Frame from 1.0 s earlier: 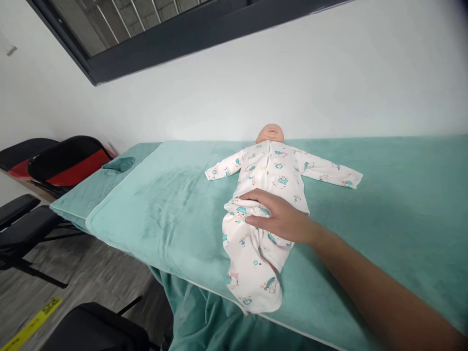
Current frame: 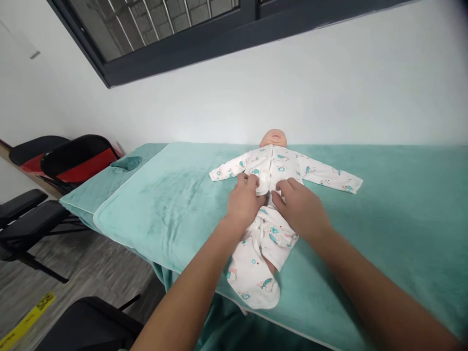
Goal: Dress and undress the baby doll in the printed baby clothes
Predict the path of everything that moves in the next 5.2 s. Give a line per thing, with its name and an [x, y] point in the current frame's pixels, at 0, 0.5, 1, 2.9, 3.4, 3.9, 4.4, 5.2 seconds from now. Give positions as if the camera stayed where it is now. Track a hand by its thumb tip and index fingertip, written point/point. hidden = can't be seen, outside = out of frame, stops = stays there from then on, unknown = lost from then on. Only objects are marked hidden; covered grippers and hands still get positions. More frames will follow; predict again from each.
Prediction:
white printed baby pants: [262, 252] [262, 252] [262, 252] [253, 239] [252, 242] [248, 235] [248, 232] [250, 228]
left hand: [261, 196]/[258, 186] [228, 196]/[228, 195] [238, 214]/[241, 209] [224, 216]/[229, 222] [232, 223]/[233, 234] [231, 218]/[230, 226] [238, 262]/[242, 234] [233, 229]/[231, 219]
right hand: [274, 194]/[277, 196] [285, 187]/[290, 190] unknown

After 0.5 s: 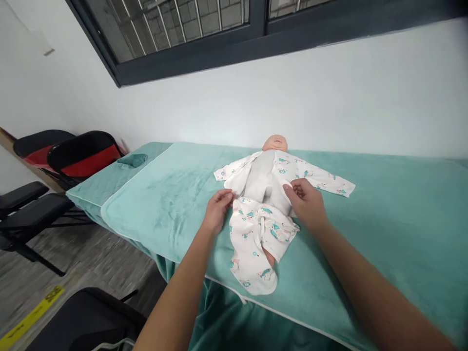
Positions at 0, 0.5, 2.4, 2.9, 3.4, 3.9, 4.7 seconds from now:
white printed baby pants: [258, 239] [258, 239] [255, 233] [253, 236] [250, 230] [250, 227] [252, 223]
left hand: [233, 194]/[232, 193] [241, 210]/[243, 206] [229, 211]/[232, 217] [236, 218]/[236, 228] [234, 213]/[233, 222] [240, 252]/[244, 228] [237, 223]/[234, 215]

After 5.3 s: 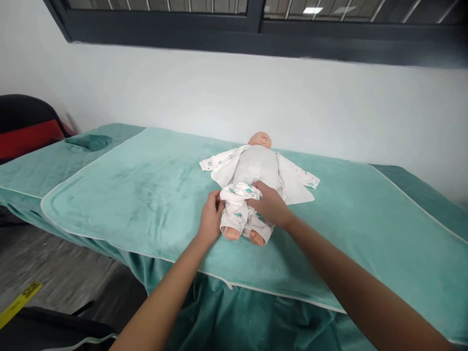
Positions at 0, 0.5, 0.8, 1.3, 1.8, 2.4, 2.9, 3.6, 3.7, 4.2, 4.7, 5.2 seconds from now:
white printed baby pants: [244, 211] [248, 210] [251, 209] [250, 209] [254, 210] [254, 210] [261, 207] [257, 201] [257, 202] [259, 200] [259, 201] [256, 197]
left hand: [225, 201]/[225, 194] [227, 205]/[221, 195] [234, 222]/[228, 209] [229, 212]/[224, 198] [223, 199]/[223, 194] [235, 194]/[236, 193] [242, 195]/[239, 194] [241, 168]/[239, 169] [242, 169]/[240, 170] [238, 160]/[236, 164] unknown
right hand: [251, 198]/[250, 193] [251, 192]/[250, 186] [252, 191]/[252, 186] [263, 194]/[255, 183] [272, 190]/[268, 187] [279, 200]/[280, 198] [280, 185]/[279, 170] [283, 174]/[281, 171] [283, 172]/[280, 169] [271, 156]/[274, 164] [276, 170]/[277, 175] [273, 170]/[276, 169]

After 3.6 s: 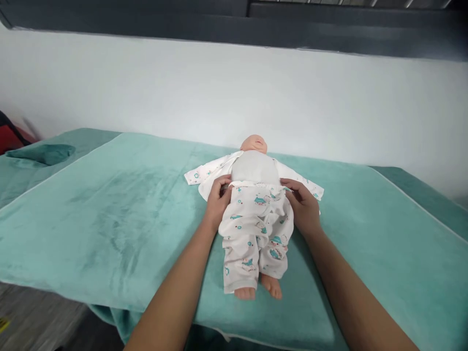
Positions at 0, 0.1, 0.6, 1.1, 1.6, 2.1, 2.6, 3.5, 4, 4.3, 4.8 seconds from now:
white printed baby pants: [256, 230] [256, 231] [258, 224] [258, 225] [255, 224] [246, 221] [256, 221] [254, 220] [256, 214] stops
left hand: [234, 186]/[232, 186] [235, 186]/[233, 188] [230, 173]/[228, 177] unknown
right hand: [286, 191]/[282, 186] [286, 188]/[281, 183] [269, 166]/[273, 176] [276, 184]/[277, 189] [272, 185]/[276, 183] [271, 183]/[273, 179] [276, 176]/[272, 169] [272, 163]/[267, 164] [266, 155]/[272, 160] [271, 161]/[271, 159] [272, 178]/[267, 177]

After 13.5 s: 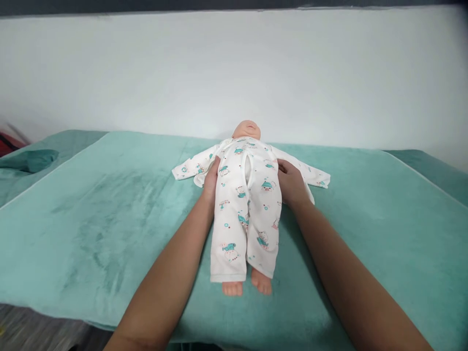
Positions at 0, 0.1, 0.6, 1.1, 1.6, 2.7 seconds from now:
white printed baby pants: [247, 205] [247, 204] [247, 212] [247, 223] [247, 219] [252, 231]
baby doll: [247, 174] [247, 175] [248, 184] stops
left hand: [220, 155]/[230, 152] [220, 160]/[227, 158] [215, 291]/[217, 260] [233, 303]/[221, 279] [235, 299]/[220, 278] [254, 326]/[260, 327]
right hand: [271, 168]/[268, 162] [275, 169]/[273, 161] [251, 299]/[242, 292] [249, 321]/[242, 328] [269, 286]/[270, 281] [283, 323]/[273, 325]

